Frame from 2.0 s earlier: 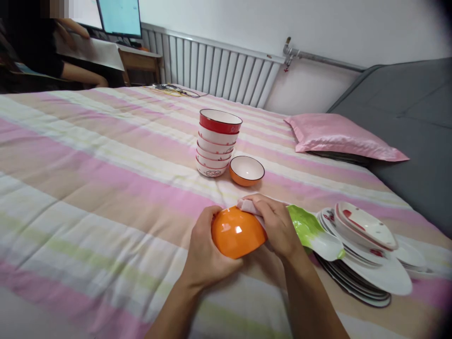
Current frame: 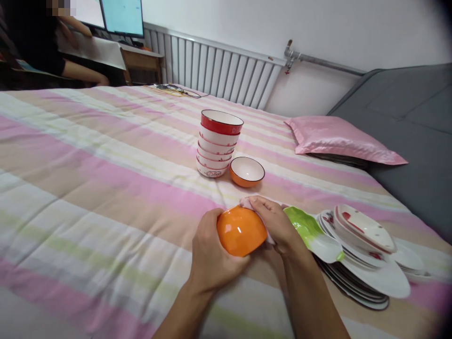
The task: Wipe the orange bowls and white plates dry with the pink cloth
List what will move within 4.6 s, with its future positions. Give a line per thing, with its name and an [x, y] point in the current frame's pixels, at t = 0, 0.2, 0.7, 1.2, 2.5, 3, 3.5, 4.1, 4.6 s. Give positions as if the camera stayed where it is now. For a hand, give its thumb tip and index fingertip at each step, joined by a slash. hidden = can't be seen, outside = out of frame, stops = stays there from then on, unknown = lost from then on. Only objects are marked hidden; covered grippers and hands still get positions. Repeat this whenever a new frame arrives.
orange bowl: [241, 232] [235, 229] [233, 229] [232, 228] [228, 237] [234, 234] [245, 231] [223, 237] [228, 235]
pink cloth: [251, 205] [242, 205] [213, 226] [236, 210] [236, 221] [234, 218] [254, 205] [229, 220] [237, 214]
left hand: [242, 248]/[227, 215] [236, 246]/[223, 214] [225, 224]/[224, 214] [235, 242]/[225, 209] [237, 238]/[230, 220] [239, 241]/[229, 218] [243, 251]/[232, 217] [233, 234]/[229, 228] unknown
right hand: [249, 196]/[241, 203] [247, 199]/[235, 205] [210, 237]/[205, 219] [243, 203]/[232, 203] [230, 219]/[226, 215] [238, 209]/[232, 211] [254, 195]/[245, 208] [228, 219]/[229, 217] [229, 212]/[231, 207]

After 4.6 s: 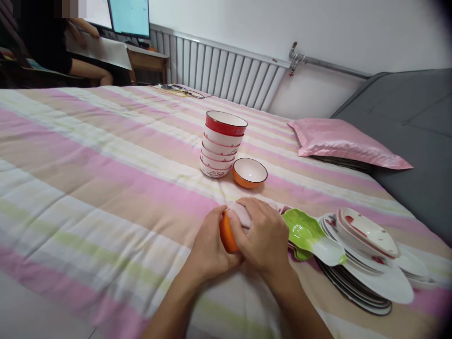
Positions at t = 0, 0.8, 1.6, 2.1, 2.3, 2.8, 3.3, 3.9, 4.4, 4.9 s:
orange bowl: [231, 235] [239, 232] [237, 230] [236, 229] [239, 225] [225, 215] [221, 218] [221, 219] [222, 219] [227, 217]
pink cloth: [240, 214] [251, 208] [223, 226] [246, 210] [249, 201] [250, 215] [247, 210] [251, 215] [271, 206] [283, 232]
right hand: [233, 212]/[235, 207] [248, 200]/[248, 205] [219, 229]/[219, 216] [240, 204]/[238, 208] [251, 195]/[244, 201] [256, 189]/[243, 190] [234, 226]/[251, 184] [260, 217]/[245, 196] [288, 188]/[278, 193] [289, 195]/[283, 205]

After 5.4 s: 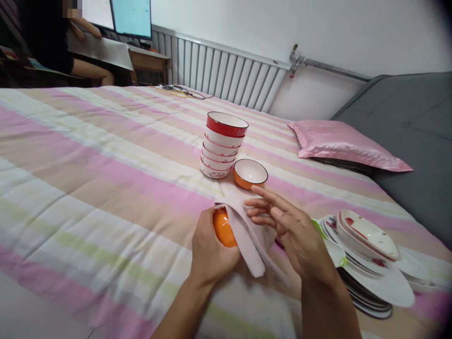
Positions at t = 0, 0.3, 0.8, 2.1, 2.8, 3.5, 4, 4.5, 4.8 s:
orange bowl: [226, 227] [227, 227] [232, 234] [233, 229] [238, 226] [234, 232] [241, 222] [244, 228] [244, 231]
pink cloth: [249, 228] [252, 229] [243, 233] [244, 223] [254, 211] [241, 226] [258, 202] [260, 200] [261, 206]
left hand: [242, 235]/[224, 211] [245, 236]/[225, 211] [242, 239]/[231, 213] [234, 241]/[231, 209] [233, 245]/[227, 209] [235, 241]/[233, 211] [234, 246]/[225, 206] [236, 253]/[230, 214] [236, 252]/[232, 215]
right hand: [269, 207]/[254, 189] [247, 234]/[246, 193] [240, 233]/[224, 213] [236, 220]/[227, 209] [244, 215]/[236, 200] [234, 226]/[224, 212] [247, 212]/[242, 201] [249, 211]/[243, 204] [250, 217]/[241, 201]

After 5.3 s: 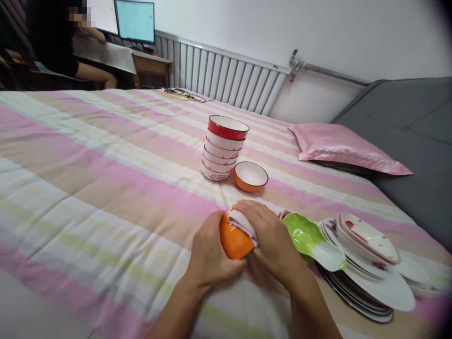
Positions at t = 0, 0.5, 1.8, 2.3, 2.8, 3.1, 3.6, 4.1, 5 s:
orange bowl: [237, 236] [236, 238] [232, 236] [240, 227] [240, 228] [245, 230] [239, 233] [240, 230] [236, 232]
pink cloth: [243, 226] [240, 230] [235, 228] [255, 214] [257, 204] [263, 208] [246, 214] [258, 215] [259, 242]
left hand: [237, 252]/[232, 220] [237, 250]/[234, 217] [238, 247]/[230, 219] [246, 251]/[229, 208] [235, 248]/[226, 212] [241, 247]/[230, 211] [237, 245]/[228, 210] [241, 245]/[229, 211] [245, 242]/[235, 213]
right hand: [247, 233]/[232, 210] [245, 235]/[226, 214] [235, 226]/[222, 214] [250, 214]/[238, 203] [248, 216]/[241, 201] [253, 218]/[246, 203] [253, 229]/[237, 206] [254, 233]/[248, 200] [265, 223]/[246, 222]

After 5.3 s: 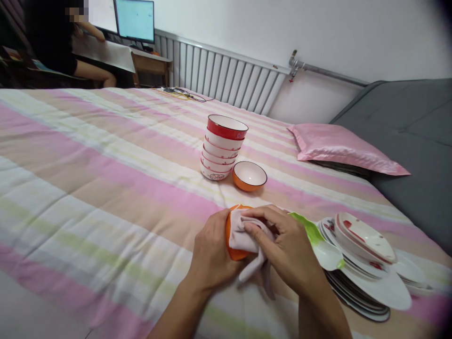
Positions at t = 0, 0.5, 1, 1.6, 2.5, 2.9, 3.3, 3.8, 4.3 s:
orange bowl: [238, 234] [238, 233] [251, 243] [240, 237] [240, 232] [226, 222] [227, 210] [229, 219] [223, 217]
pink cloth: [249, 241] [242, 236] [272, 242] [253, 237] [256, 232] [241, 220] [222, 221] [248, 217] [229, 221]
left hand: [249, 246]/[240, 213] [240, 245]/[238, 215] [247, 259]/[252, 223] [247, 252]/[238, 215] [245, 247]/[233, 212] [233, 236]/[216, 208] [228, 228]/[218, 210] [232, 232]/[216, 207] [229, 233]/[216, 209]
right hand: [247, 222]/[241, 217] [234, 225]/[232, 221] [268, 208]/[269, 209] [252, 214]/[243, 207] [253, 205]/[244, 204] [242, 212]/[231, 198] [227, 241]/[205, 235] [249, 202]/[239, 192] [237, 238]/[216, 230]

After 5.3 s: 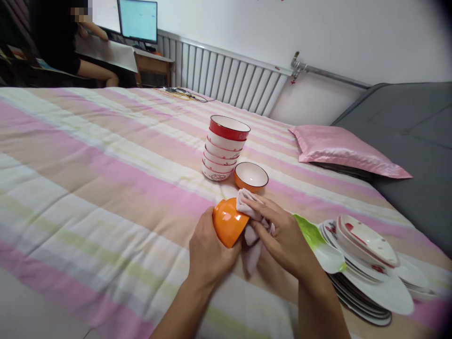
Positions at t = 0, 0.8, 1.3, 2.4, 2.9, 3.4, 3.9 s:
orange bowl: [230, 222] [227, 233] [240, 225] [233, 208] [231, 214] [237, 213] [240, 223]
pink cloth: [253, 221] [237, 245] [254, 225] [243, 208] [241, 207] [251, 206] [250, 204]
left hand: [236, 234]/[218, 208] [231, 232]/[226, 214] [250, 247]/[230, 208] [234, 233]/[233, 221] [227, 231]/[226, 202] [239, 231]/[235, 203] [242, 234]/[234, 207]
right hand: [258, 220]/[240, 198] [229, 221]/[217, 213] [253, 203]/[242, 198] [243, 206]/[233, 200] [238, 210]/[229, 204] [250, 208]/[241, 200] [246, 207]/[237, 199]

